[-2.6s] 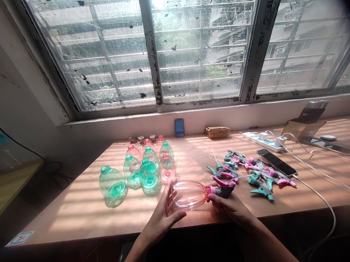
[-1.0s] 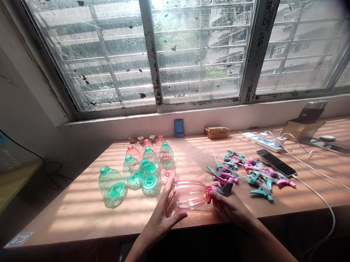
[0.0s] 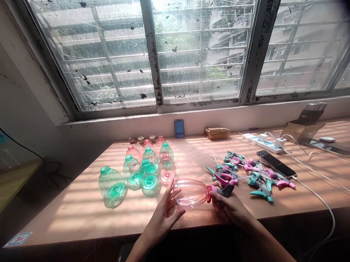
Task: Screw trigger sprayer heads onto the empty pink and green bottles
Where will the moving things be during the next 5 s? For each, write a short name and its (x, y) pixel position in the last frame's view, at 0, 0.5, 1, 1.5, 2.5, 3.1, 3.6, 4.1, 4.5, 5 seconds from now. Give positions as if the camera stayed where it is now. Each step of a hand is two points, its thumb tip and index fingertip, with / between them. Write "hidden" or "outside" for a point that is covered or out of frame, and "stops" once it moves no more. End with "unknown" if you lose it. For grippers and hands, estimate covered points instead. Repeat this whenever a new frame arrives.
pink and grey trigger sprayer head: (224, 191) (224, 191) (224, 191) (223, 191) (223, 191) (223, 191) (222, 192) (225, 192) (221, 198) (222, 193)
left hand: (183, 211)/(172, 180) (183, 210)/(172, 179) (182, 209)/(171, 180) (183, 212)/(172, 181) (179, 202)/(174, 182) (177, 202)/(171, 182) (176, 198)/(174, 180) (175, 202)/(174, 186) (173, 200)/(171, 181) (179, 210)/(173, 180)
right hand: (210, 191)/(211, 190) (210, 192)/(208, 191) (210, 193)/(208, 192) (209, 192)/(212, 197) (209, 191)/(211, 195) (209, 190)/(211, 198) (209, 194)/(208, 201) (212, 189)/(211, 207) (206, 204)/(206, 200) (208, 195)/(210, 203)

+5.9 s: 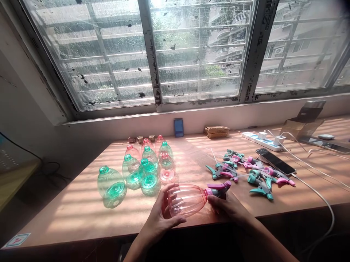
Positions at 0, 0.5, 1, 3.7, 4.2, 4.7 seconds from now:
pink translucent bottle: (186, 200) (186, 192) (184, 200) (224, 140) stops
pink and grey trigger sprayer head: (219, 190) (221, 197) (221, 198) (225, 127) stops
left hand: (185, 220)/(177, 187) (172, 211)/(171, 178) (176, 209)/(174, 184) unknown

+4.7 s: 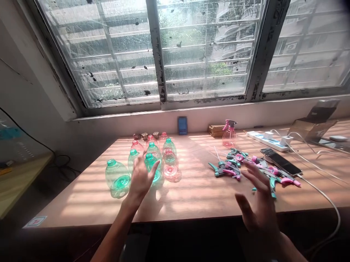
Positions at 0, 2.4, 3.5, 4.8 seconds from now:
green translucent bottle: (153, 170) (187, 185) (190, 188) (192, 189)
teal and grey trigger sprayer head: hidden (249, 157) (219, 179) (220, 178)
left hand: (157, 161)/(149, 150) (185, 197)/(176, 176) (186, 200)/(178, 173) unknown
right hand: (233, 187)/(234, 170) (245, 158)/(246, 152) (210, 178)/(210, 172) (210, 185)/(210, 181)

